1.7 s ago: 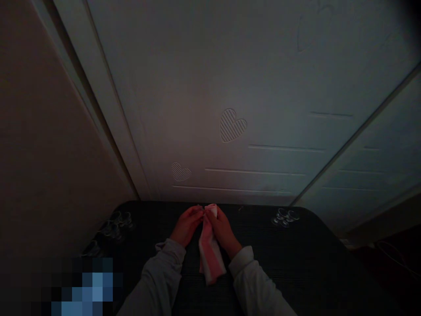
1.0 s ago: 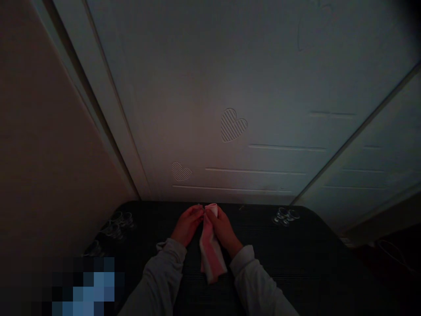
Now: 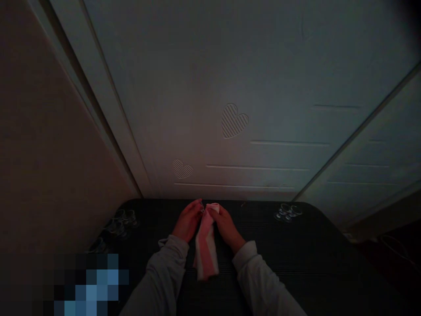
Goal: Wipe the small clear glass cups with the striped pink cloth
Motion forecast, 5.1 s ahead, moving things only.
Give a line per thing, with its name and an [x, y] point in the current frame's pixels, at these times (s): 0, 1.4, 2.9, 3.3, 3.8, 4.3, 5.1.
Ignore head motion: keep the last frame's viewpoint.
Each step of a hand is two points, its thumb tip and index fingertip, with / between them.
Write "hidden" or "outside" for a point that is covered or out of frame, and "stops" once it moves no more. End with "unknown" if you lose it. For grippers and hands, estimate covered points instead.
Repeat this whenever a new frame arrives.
pink and white striped cloth: [206, 244] [205, 243] [207, 234] stops
left hand: [200, 205]/[201, 201] [199, 205]/[200, 200] [202, 207]/[201, 205] [204, 208]/[200, 205] [206, 209]/[202, 209] stops
right hand: [209, 210]/[207, 209] [209, 209]/[206, 207] [218, 202]/[215, 200] [219, 202]/[216, 200] [215, 204]/[216, 201] stops

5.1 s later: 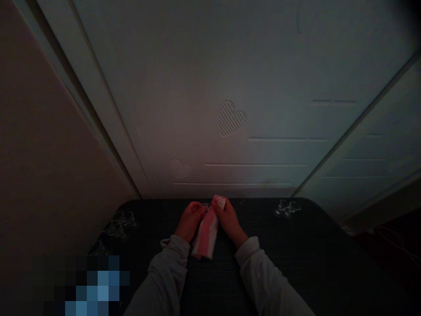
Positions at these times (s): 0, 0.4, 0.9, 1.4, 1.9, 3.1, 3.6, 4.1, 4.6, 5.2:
right hand: [214, 203]/[215, 201] [216, 202]/[215, 203] [216, 201]/[214, 200] [212, 204]/[213, 206] [220, 198]/[215, 198] [218, 201]/[214, 204] [219, 198]/[214, 203] [222, 197]/[217, 202] [221, 197]/[218, 203] [212, 205]/[212, 204]

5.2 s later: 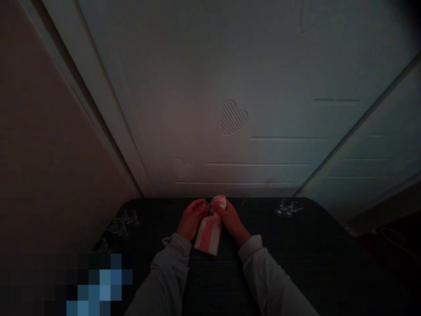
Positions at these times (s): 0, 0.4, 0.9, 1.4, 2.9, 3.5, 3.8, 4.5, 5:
pink and white striped cloth: [210, 228] [211, 230] [215, 230] [211, 235] [214, 226] [215, 227] [216, 227] [217, 229] [218, 233]
left hand: [205, 205]/[205, 201] [208, 207]/[206, 203] [214, 215]/[212, 206] [207, 206]/[206, 201] [208, 207]/[205, 208] [207, 208]/[205, 203] [204, 204]/[202, 200] [202, 203]/[200, 201] [204, 205]/[204, 203]
right hand: [214, 204]/[214, 203] [215, 202]/[213, 204] [221, 197]/[218, 201] [215, 208]/[210, 201] [216, 201]/[216, 200] [217, 201]/[217, 212] [215, 203]/[215, 213] [215, 203]/[212, 208] [213, 206]/[212, 211]

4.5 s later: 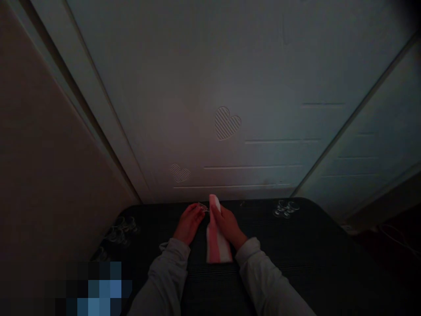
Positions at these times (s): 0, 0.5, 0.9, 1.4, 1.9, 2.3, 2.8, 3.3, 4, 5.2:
left hand: [200, 207]/[198, 205] [202, 209]/[202, 207] [201, 208]/[199, 207] [203, 209]/[202, 206] [204, 210]/[203, 207] [203, 210]/[202, 207] [202, 209]/[201, 207] [207, 213]/[204, 207] [208, 215]/[204, 206] [206, 210]/[205, 205]
right hand: [213, 206]/[211, 212] [211, 210]/[210, 215] [214, 209]/[210, 206] [211, 212]/[209, 211] [214, 209]/[210, 206] [212, 211]/[210, 207] [210, 212]/[208, 209] [215, 206]/[211, 202] [214, 206]/[212, 208] [213, 207]/[210, 207]

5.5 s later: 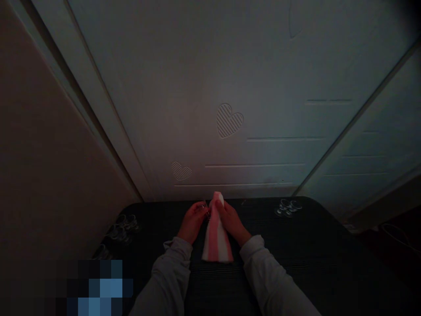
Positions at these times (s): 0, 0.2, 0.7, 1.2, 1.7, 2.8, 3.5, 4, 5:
pink and white striped cloth: [216, 230] [216, 230] [216, 230] [217, 232] [216, 232] [216, 233] [209, 218] [209, 218] [212, 219]
small clear glass cup: [205, 207] [205, 207] [205, 208] [206, 210] [206, 211] [206, 209] [206, 193] [207, 194] [209, 197]
left hand: [207, 208]/[205, 204] [207, 209]/[206, 205] [207, 208]/[204, 205] [208, 209]/[205, 206] [208, 209]/[205, 205] [208, 209]/[208, 204] [206, 195]/[206, 194] [208, 197]/[210, 193] [214, 200]/[212, 195]
right hand: [219, 202]/[214, 208] [220, 202]/[214, 208] [220, 201]/[215, 209] [216, 204]/[212, 206] [216, 205]/[212, 207] [218, 203]/[213, 207] [215, 190]/[208, 194] [211, 193]/[208, 197] [215, 191]/[211, 193]

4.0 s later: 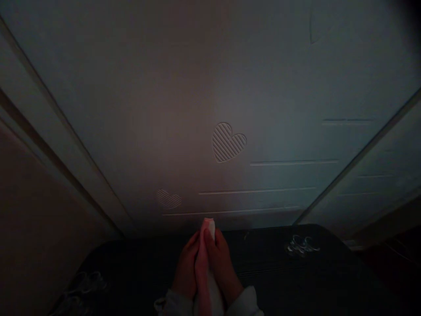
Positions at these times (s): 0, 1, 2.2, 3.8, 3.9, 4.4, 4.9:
left hand: [202, 240]/[205, 231] [211, 245]/[208, 234] [196, 237]/[195, 233] unknown
right hand: [207, 232]/[203, 236] [212, 230]/[206, 230] [212, 235]/[206, 235] [201, 247]/[200, 231] [204, 243]/[200, 232] [216, 232]/[210, 233] [214, 234]/[214, 221]

